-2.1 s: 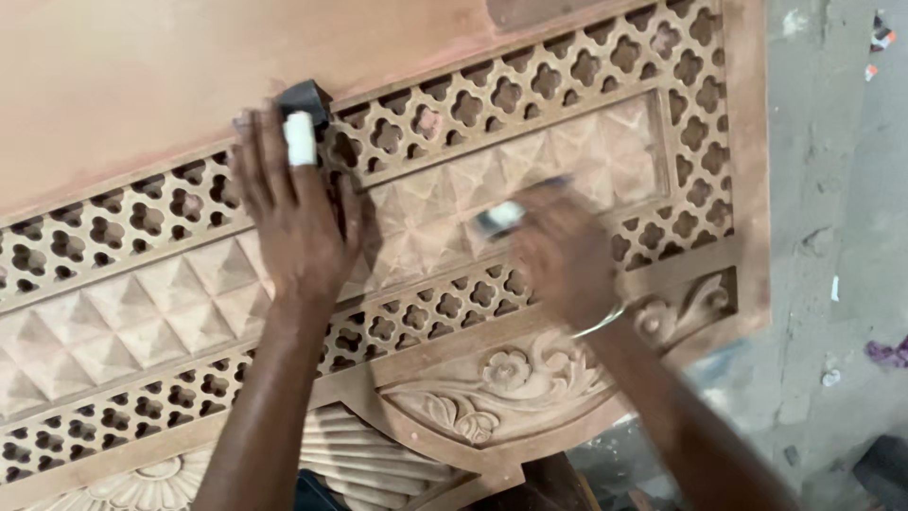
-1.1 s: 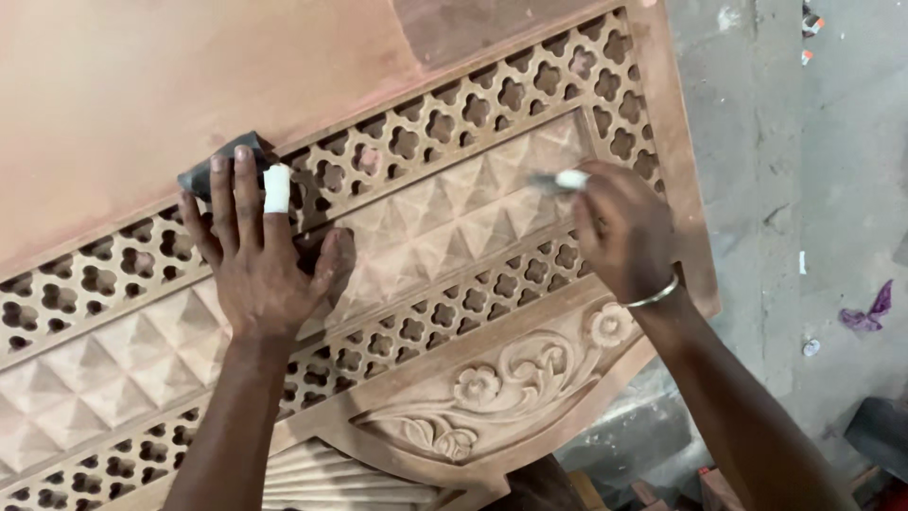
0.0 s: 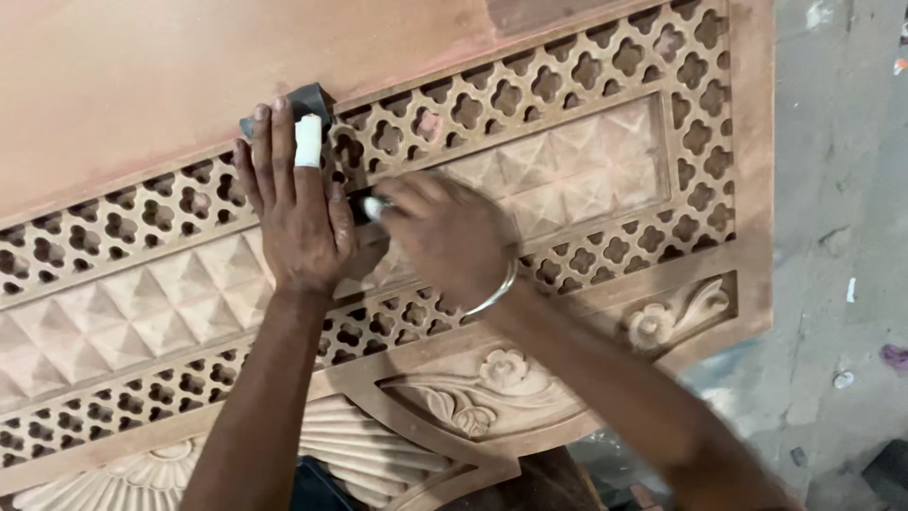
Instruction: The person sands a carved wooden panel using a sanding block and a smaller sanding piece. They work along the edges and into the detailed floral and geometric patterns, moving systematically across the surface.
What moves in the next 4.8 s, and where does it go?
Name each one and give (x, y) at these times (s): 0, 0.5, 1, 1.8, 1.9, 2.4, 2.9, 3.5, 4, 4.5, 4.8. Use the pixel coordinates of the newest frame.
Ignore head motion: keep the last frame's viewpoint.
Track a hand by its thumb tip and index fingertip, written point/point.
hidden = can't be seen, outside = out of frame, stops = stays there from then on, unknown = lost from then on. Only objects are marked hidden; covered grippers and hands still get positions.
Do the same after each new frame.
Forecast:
small folded dark sandpaper piece: (362, 207) (585, 194) (558, 232) (558, 236) (541, 197) (566, 181) (591, 165) (608, 205) (549, 254) (507, 180) (511, 198)
left hand: (333, 180)/(306, 119) (372, 201)/(311, 133) (456, 195)/(421, 140) (471, 192)/(446, 144) (471, 203)/(445, 162) (483, 196)/(448, 137) (478, 190)/(438, 142) (480, 191)/(443, 136) (441, 222)/(411, 145) (426, 217)/(398, 151) (418, 216)/(389, 147)
right hand: (407, 227)/(389, 214) (578, 210)/(597, 190) (545, 228)/(565, 223) (533, 196)/(549, 195) (527, 190)/(544, 188) (536, 209)/(550, 203) (578, 168)/(596, 166) (582, 174)/(595, 168) (525, 225)/(540, 222) (494, 175)/(510, 172) (500, 189)/(510, 188)

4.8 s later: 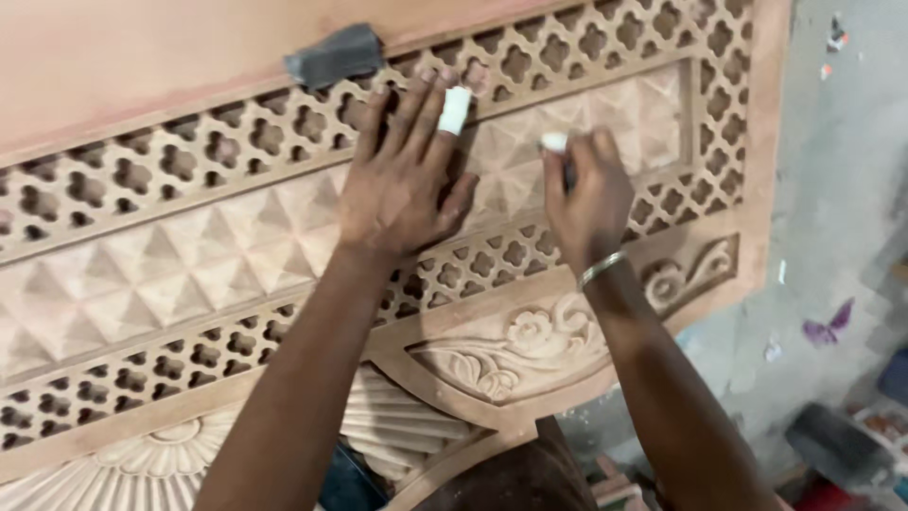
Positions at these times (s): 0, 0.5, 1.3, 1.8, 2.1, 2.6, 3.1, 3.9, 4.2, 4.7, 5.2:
small folded dark sandpaper piece: (566, 170) (528, 162) (551, 141) (492, 207) (482, 142) (450, 189) (439, 141) (395, 192) (408, 227) (374, 182) (385, 161)
left hand: (475, 174)/(456, 97) (455, 156)/(440, 85) (423, 168)/(407, 110) (407, 170)/(380, 94) (404, 174)/(380, 105) (359, 176)/(325, 118) (355, 176)/(321, 99) (336, 174)/(303, 102) (305, 181)/(277, 118) (282, 206)/(234, 133) (287, 203)/(245, 131)
right hand: (556, 160)/(567, 160) (514, 160)/(531, 162) (520, 145)/(532, 147) (473, 179)/(487, 176) (456, 136)/(473, 134) (421, 158)/(434, 154) (422, 151)/(442, 153) (368, 167)/(388, 171) (383, 203)/(399, 202) (349, 168)/(368, 174) (364, 166)/(381, 163)

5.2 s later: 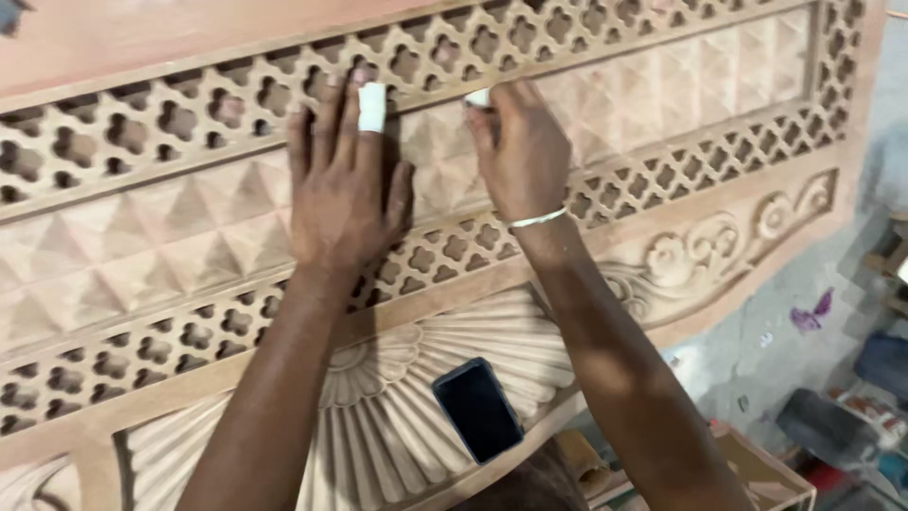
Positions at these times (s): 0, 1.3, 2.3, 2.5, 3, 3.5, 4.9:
small folded dark sandpaper piece: (490, 119) (673, 275) (549, 240) (541, 240) (597, 241) (591, 277) (514, 240)
left hand: (404, 160)/(363, 92) (590, 303)/(565, 263) (447, 211)/(417, 169) (448, 215)/(419, 170) (453, 227)/(445, 212) (567, 285)/(557, 292) (442, 248)/(411, 218)
right hand: (469, 125)/(484, 122) (661, 280)/(667, 266) (535, 247)/(537, 240) (536, 252)/(539, 246) (594, 248)/(592, 242) (589, 293)/(590, 261) (504, 245)/(510, 235)

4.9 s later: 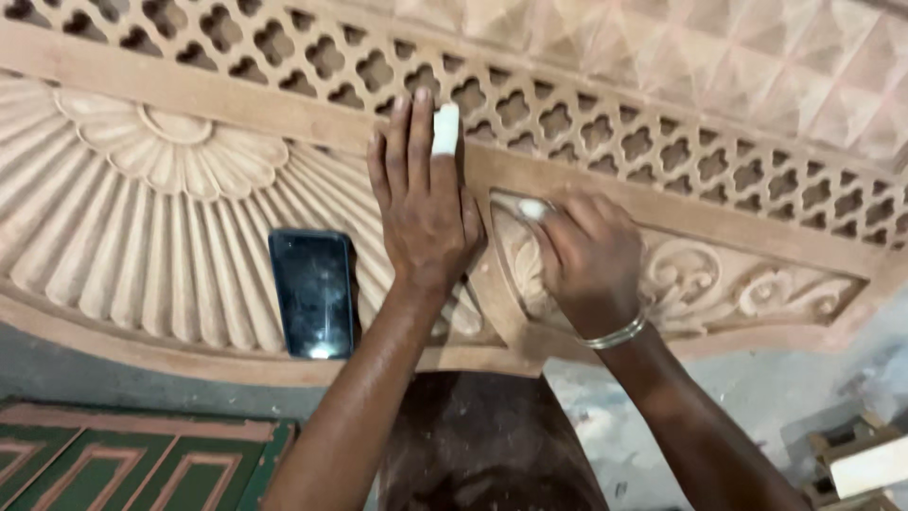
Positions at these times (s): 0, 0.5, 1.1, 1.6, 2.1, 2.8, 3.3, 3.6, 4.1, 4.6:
small folded dark sandpaper piece: (536, 216) (513, 253) (519, 291) (562, 323) (544, 321) (534, 316) (593, 305) (588, 298) (564, 256) (576, 255)
left hand: (451, 175)/(438, 117) (454, 182)/(442, 124) (462, 165)/(451, 116) (463, 160)/(451, 111) (457, 159)/(450, 114) (480, 162)/(467, 124) (483, 158)/(470, 127) (484, 160)/(468, 112) (485, 163)/(471, 107) (488, 160)/(471, 123)
right hand: (522, 215)/(536, 207) (514, 260)/(527, 258) (502, 263)/(513, 256) (557, 336)/(568, 330) (549, 317)/(556, 313) (538, 327)/(544, 321) (574, 276)/(587, 274) (568, 260)/(579, 257) (556, 264)/(573, 262) (559, 242)/(583, 252)

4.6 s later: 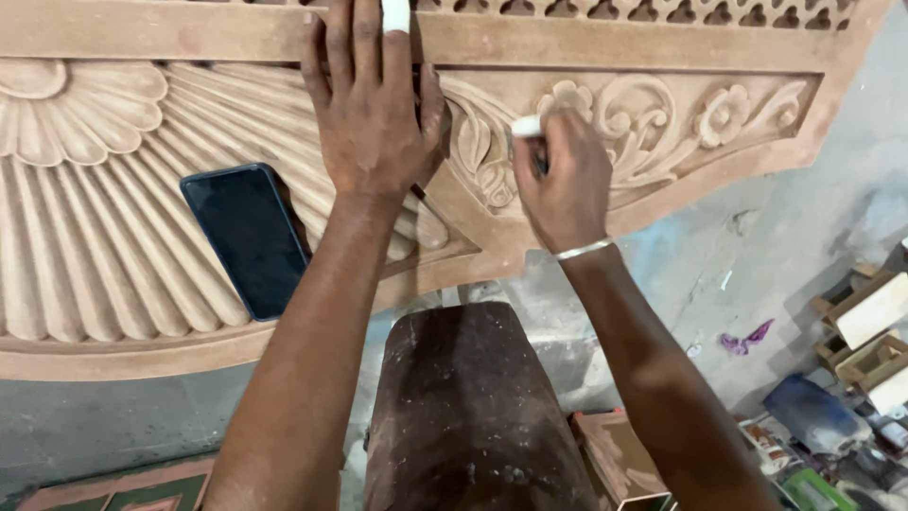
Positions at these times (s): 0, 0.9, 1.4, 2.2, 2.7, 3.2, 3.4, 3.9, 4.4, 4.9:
small folded dark sandpaper piece: (539, 156) (513, 156) (532, 161) (515, 167) (536, 184) (545, 208) (525, 197) (609, 170) (691, 144) (771, 118)
left hand: (426, 69)/(399, 29) (420, 67)/(393, 28) (419, 65)/(388, 7) (420, 62)/outside (423, 62)/outside (424, 58)/(396, 8) (421, 59)/(391, 12) (481, 55)/(423, 7) (541, 72)/(495, 0) (538, 114)/(494, 49)
right hand: (520, 147)/(546, 151) (490, 141)/(518, 137) (512, 164)/(529, 148) (501, 167)/(506, 156) (513, 170)/(525, 165) (524, 195)/(544, 193) (518, 209)/(534, 199) (622, 216)/(620, 206) (661, 189)/(645, 179) (779, 130)/(786, 119)

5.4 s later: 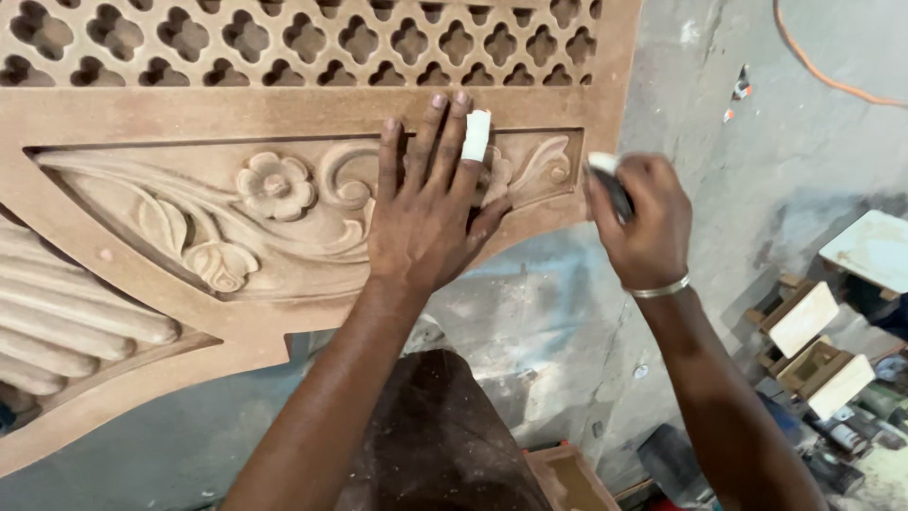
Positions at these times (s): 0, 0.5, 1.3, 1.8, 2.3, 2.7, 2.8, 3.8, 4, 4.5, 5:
small folded dark sandpaper piece: (613, 192) (574, 185) (565, 150) (520, 224) (526, 171) (505, 186) (498, 203) (521, 163) (509, 187) (504, 138) (502, 80)
left hand: (513, 200)/(480, 121) (512, 199)/(478, 122) (508, 170)/(458, 107) (437, 169)/(384, 81) (419, 158)/(385, 83) (396, 145)/(362, 98) (410, 143)/(381, 100) (423, 192)/(377, 145) (384, 194)/(323, 133) (429, 82)/(404, 26) (412, 91)/(396, 15)
right hand: (585, 179)/(605, 173) (565, 192)/(571, 184) (573, 189)/(573, 174) (535, 250)/(529, 229) (514, 212)/(519, 204) (507, 234)/(504, 215) (504, 232)/(499, 213) (526, 208)/(520, 200) (528, 219)/(509, 205) (512, 172)/(510, 156) (498, 148)/(503, 131)

